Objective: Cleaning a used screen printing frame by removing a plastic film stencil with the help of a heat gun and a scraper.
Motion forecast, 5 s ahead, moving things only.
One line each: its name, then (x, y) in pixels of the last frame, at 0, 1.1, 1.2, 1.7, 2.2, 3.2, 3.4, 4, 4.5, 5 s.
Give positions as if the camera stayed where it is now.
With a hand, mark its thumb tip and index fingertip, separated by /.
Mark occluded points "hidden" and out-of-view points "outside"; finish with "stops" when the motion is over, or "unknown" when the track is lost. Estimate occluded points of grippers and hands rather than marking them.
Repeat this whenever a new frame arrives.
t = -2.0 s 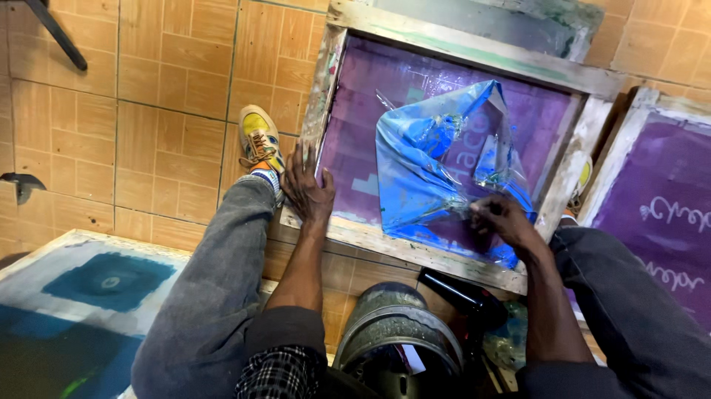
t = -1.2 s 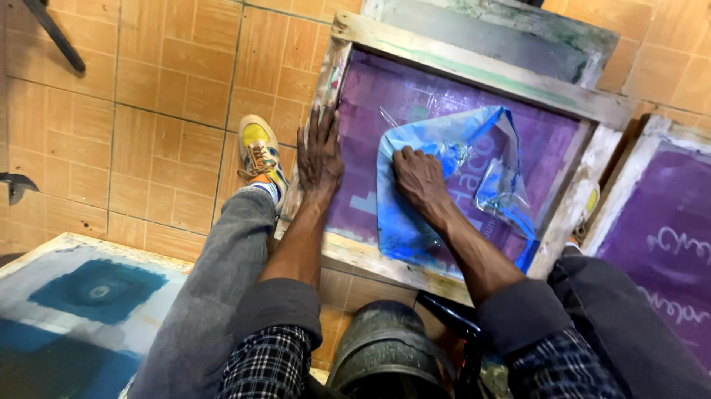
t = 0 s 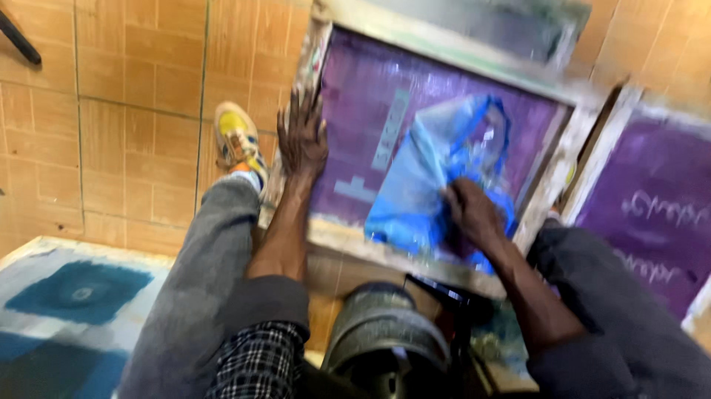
wooden screen frame with purple Haco SACCO mesh: (435, 150) (452, 130) (445, 121) (390, 102) (395, 111) (435, 139) (441, 132) (438, 120) (438, 123) (435, 128)
blue plastic film stencil with tape: (444, 183) (371, 196) (371, 196) (371, 196) (371, 196) (371, 196) (371, 196) (398, 158) (391, 165) (390, 165)
left hand: (323, 121)/(320, 99) (345, 198)/(306, 182) (344, 196)/(308, 175) (345, 208)/(307, 188) (318, 207)/(285, 174) (330, 195)/(310, 161) (326, 168)/(313, 149) (329, 154)/(323, 132) (331, 151)/(321, 130) (324, 154)/(321, 132)
right hand: (442, 192)/(448, 193) (430, 262)/(441, 242) (414, 258)/(427, 238) (400, 229)/(407, 214) (395, 249)/(391, 238) (386, 263)/(386, 251) (375, 243)/(380, 230) (350, 109)/(355, 97) (373, 155)/(370, 146) (391, 190)/(388, 190)

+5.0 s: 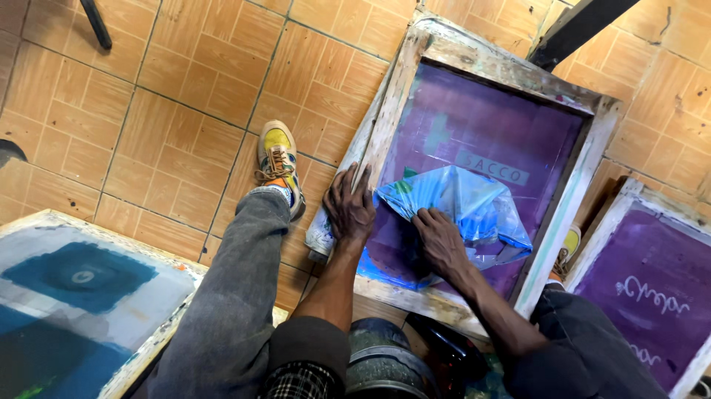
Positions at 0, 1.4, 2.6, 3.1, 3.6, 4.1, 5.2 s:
blue plastic film stencil with tape: (455, 211) (458, 213) (474, 231) (466, 233) (472, 231) (487, 235) (521, 220)
left hand: (367, 185)/(369, 164) (359, 185)/(374, 170) (358, 191)/(375, 174) (360, 192)/(375, 173) (380, 192)/(374, 171) stops
right hand: (418, 230)/(414, 229) (391, 213)/(394, 213) (434, 269)/(440, 264) (372, 249)/(372, 234) (368, 265)/(364, 256) (427, 290)/(423, 288) (539, 267)/(532, 254)

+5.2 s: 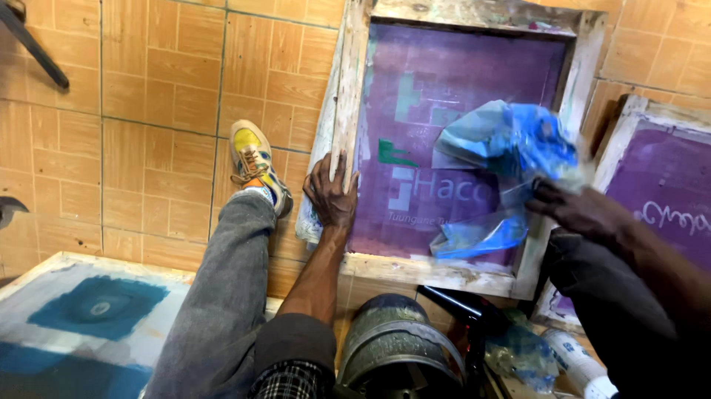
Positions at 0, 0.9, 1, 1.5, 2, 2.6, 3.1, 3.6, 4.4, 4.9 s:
blue plastic film stencil with tape: (509, 166) (513, 129) (522, 124) (531, 151) outside (621, 245) (461, 342) (478, 353) outside outside
left hand: (357, 174)/(344, 153) (364, 172)/(343, 150) (364, 172)/(343, 152) (358, 172)/(344, 150) (355, 170)/(343, 149) (391, 177)/(378, 149) (464, 320)/(407, 221) (444, 289)/(403, 229) (471, 343)/(422, 274) outside/(477, 310)
right hand: (542, 211)/(533, 198) (605, 97)/(641, 51) (511, 112)/(504, 86) (511, 147)/(515, 140) (647, 218)/(654, 204) outside (465, 367)/(509, 318) (563, 320)/(580, 307) (513, 348)/(548, 272) (622, 325)/outside

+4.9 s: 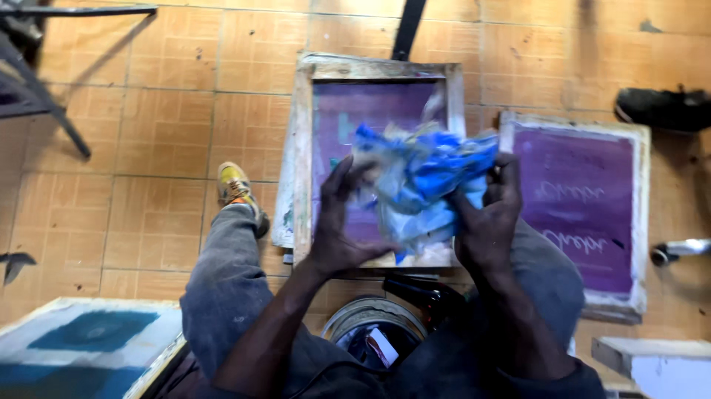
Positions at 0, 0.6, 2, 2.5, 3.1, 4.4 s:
blue plastic film stencil with tape: (422, 183) (668, 275) (548, 325) (559, 335) (559, 335) hidden
left hand: (398, 249)/(343, 155) (545, 286)/(563, 255) (495, 368)/(491, 356) (502, 373)/(493, 361) (606, 328)/(602, 316) (362, 275)/(362, 259)
right hand: (446, 187)/(480, 161) (575, 319)/(643, 299) (487, 328)/(491, 333) (491, 358)/(519, 360) (591, 313)/(581, 320) (440, 240)/(458, 237)

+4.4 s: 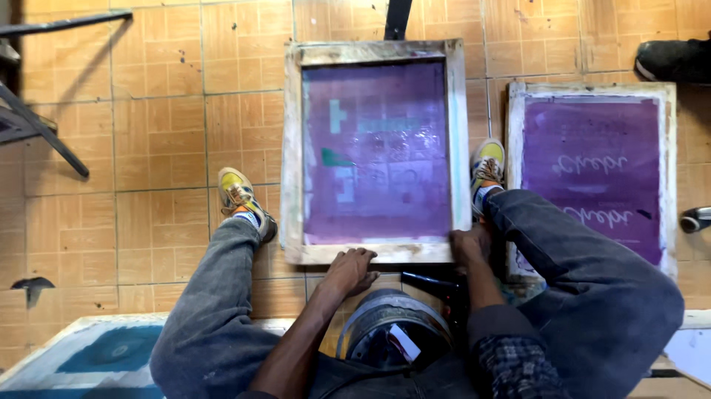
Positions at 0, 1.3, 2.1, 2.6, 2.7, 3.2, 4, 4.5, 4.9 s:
wooden screen frame with purple Haco SACCO mesh: (375, 153) (278, 199) (265, 198) (246, 192) (242, 192) (244, 199) (327, 163) (696, 136) (636, 189)
screen frame with grey and purple SK mesh: hidden (368, 169) (387, 151) (378, 148) (376, 147) (372, 153) (356, 146) (348, 142) (348, 142)
left hand: (377, 276)/(375, 258) (204, 255)/(205, 248) (195, 255)/(202, 259) (190, 270)/(192, 269) (189, 269)/(190, 269) (187, 260)/(190, 261) (159, 217)/(152, 181) (560, 128)/(552, 161) (519, 197)/(506, 197)
right hand: (454, 230)/(472, 225) (385, 256)/(386, 254) (445, 200)/(455, 199) (438, 194)/(450, 178) (436, 193)/(450, 177) (410, 202)/(440, 183) (602, 213)/(610, 211) outside outside

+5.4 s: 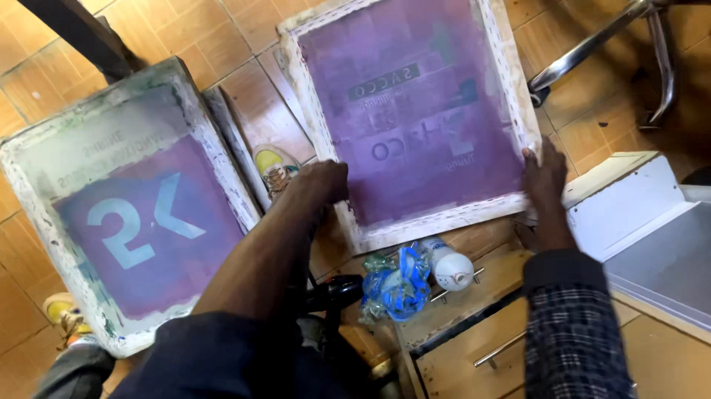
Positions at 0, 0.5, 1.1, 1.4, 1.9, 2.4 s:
wooden screen frame with purple Haco SACCO mesh: (411, 111) (404, 115) (377, 105) (361, 80) (343, 68) (343, 68)
left hand: (344, 187)/(342, 183) (376, 232)/(365, 225) (365, 222)/(353, 219) (384, 234)/(363, 220) (406, 204)/(403, 201) (159, 290)/(160, 269)
right hand: (525, 152)/(540, 140) (479, 195)/(497, 219) (448, 183)/(473, 194) (402, 167)/(434, 166) (401, 172)/(411, 164) (76, 280)/(61, 260)

